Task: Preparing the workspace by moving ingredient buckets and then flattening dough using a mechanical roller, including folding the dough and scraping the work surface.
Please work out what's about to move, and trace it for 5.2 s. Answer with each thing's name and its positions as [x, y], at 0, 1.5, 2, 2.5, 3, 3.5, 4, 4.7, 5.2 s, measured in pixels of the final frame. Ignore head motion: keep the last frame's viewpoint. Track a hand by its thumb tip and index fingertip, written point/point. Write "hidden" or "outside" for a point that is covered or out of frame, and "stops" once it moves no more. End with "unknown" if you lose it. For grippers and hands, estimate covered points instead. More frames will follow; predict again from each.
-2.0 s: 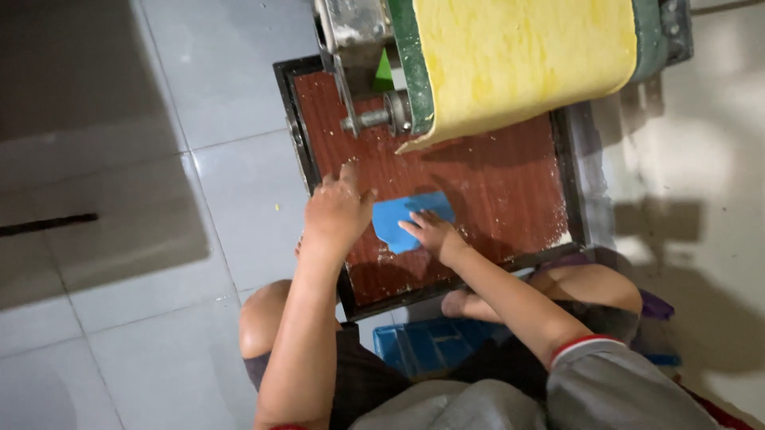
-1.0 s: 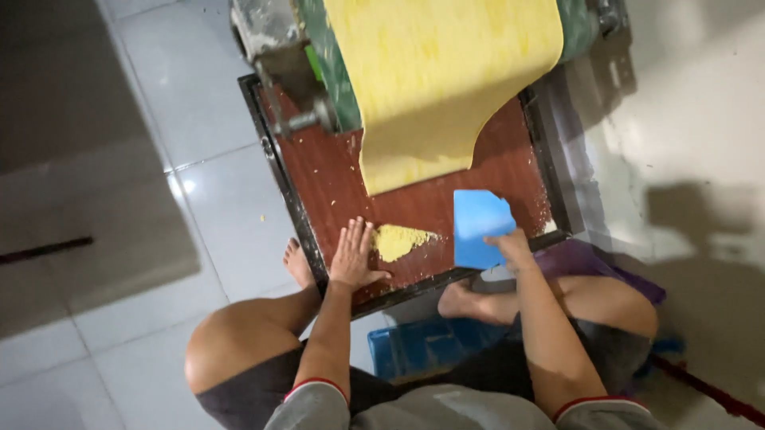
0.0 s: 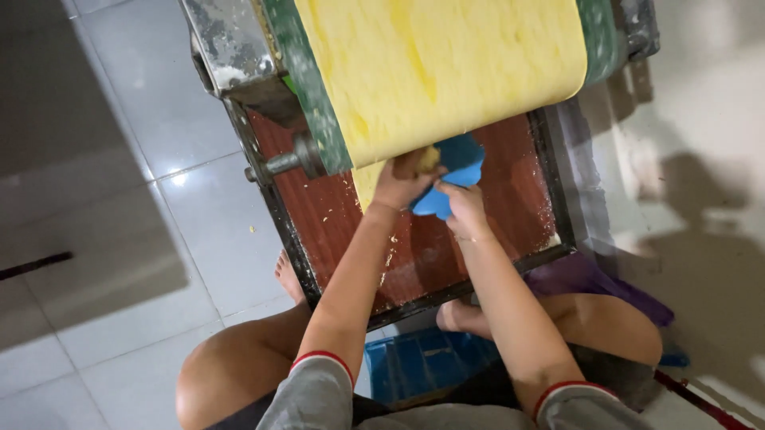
blue plastic dough scraper: [452, 171] [435, 251] [405, 239] [365, 261] stops
long yellow dough sheet: [440, 84] [440, 84] [440, 84] [440, 84] [429, 70] [431, 81] [428, 72] [440, 84] [444, 96]
left hand: [434, 174]/[423, 148] [430, 257]/[409, 227] [353, 218]/[311, 185] [335, 255]/[319, 224] [383, 171]/[366, 177] [376, 171]/[359, 182] [369, 173]/[349, 163] [388, 157]/[366, 153] [385, 175]/[373, 168]
right hand: [431, 183]/[446, 176] [432, 266]/[433, 254] [412, 253]/[418, 237] [456, 190]/[478, 163] [498, 117]/[500, 113] [481, 153]/[485, 160] [476, 147]/[490, 116] [497, 119]/[509, 88] [497, 132]/[503, 105]

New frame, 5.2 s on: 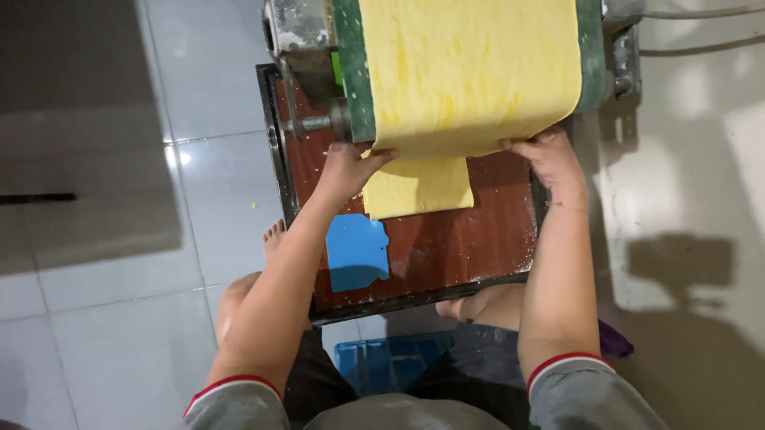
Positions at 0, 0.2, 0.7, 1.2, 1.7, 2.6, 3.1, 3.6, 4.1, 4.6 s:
long yellow dough sheet: [460, 102] [461, 103] [458, 105] [454, 106] [448, 90] [458, 100] [440, 104] [425, 103] [417, 101] [443, 90]
left hand: [396, 161]/[386, 155] [392, 167]/[378, 161] [385, 192]/[371, 187] [380, 200]/[363, 187] [386, 189]/[346, 155] [414, 165]/[398, 161] [401, 176]/[386, 166] [395, 191]/[371, 189] [372, 207]/[358, 179] [406, 165]/[379, 151]
right hand: [500, 147]/[509, 124] [490, 159]/[496, 136] [462, 181]/[479, 172] [459, 195]/[477, 185] [475, 177]/[497, 172] [499, 150]/[511, 147] [491, 176]/[494, 165] [470, 192]/[478, 191] [467, 202]/[475, 197] [498, 144]/[520, 113]

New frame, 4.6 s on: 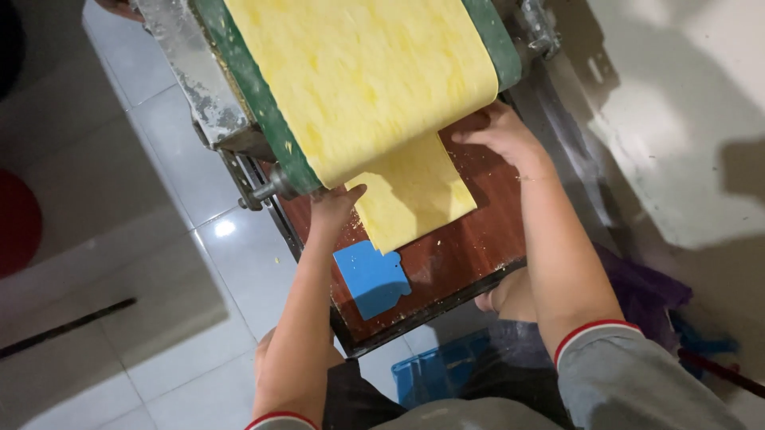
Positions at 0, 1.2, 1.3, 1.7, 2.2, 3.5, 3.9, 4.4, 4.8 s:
long yellow dough sheet: [382, 110] [396, 126] [396, 126] [400, 128] [404, 131] [398, 112] [398, 116] [404, 124] [407, 123]
left hand: [372, 190]/[347, 184] [378, 200]/[363, 192] [381, 200]/[366, 192] [382, 211]/[366, 205] [389, 233]/[377, 232] [381, 192]/[360, 170] [386, 192]/[374, 186] [389, 207]/[377, 203] [392, 223]/[378, 229]
right hand: [453, 140]/[466, 102] [461, 154]/[461, 140] [459, 158]/[462, 147] [452, 177]/[464, 171] [451, 194]/[465, 189] [463, 133]/[463, 108] [462, 149]/[459, 128] [452, 171]/[469, 166] [449, 191]/[461, 183]

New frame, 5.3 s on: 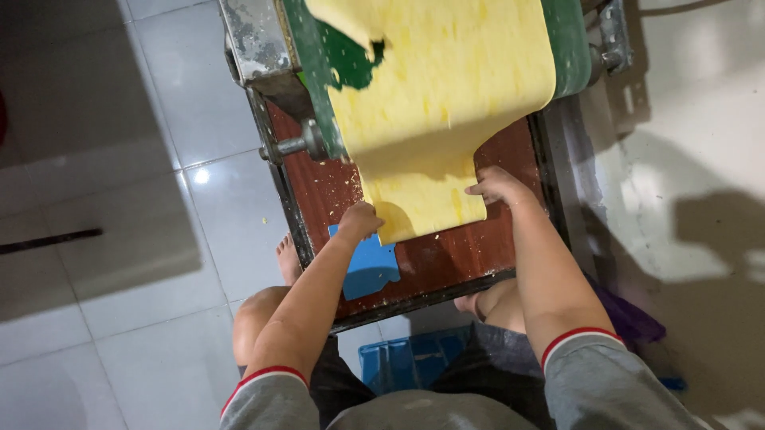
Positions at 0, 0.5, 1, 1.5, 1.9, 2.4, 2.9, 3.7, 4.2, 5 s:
left hand: [379, 226]/[374, 235] [376, 183]/[341, 159] [382, 191]/[352, 172] [386, 178]/[366, 162] [401, 178]/[377, 184] [397, 198]/[371, 192] [378, 207]/[369, 211] [402, 170]/[371, 152] [396, 182]/[381, 176] [397, 191]/[376, 188]
right hand: [466, 188]/[474, 178] [475, 148]/[496, 118] [499, 139]/[505, 109] [493, 148]/[497, 117] [485, 159]/[490, 138] [472, 185]/[495, 189] [470, 187]/[477, 182] [509, 138]/[518, 107] [494, 150]/[499, 137] [468, 176]/[495, 179]

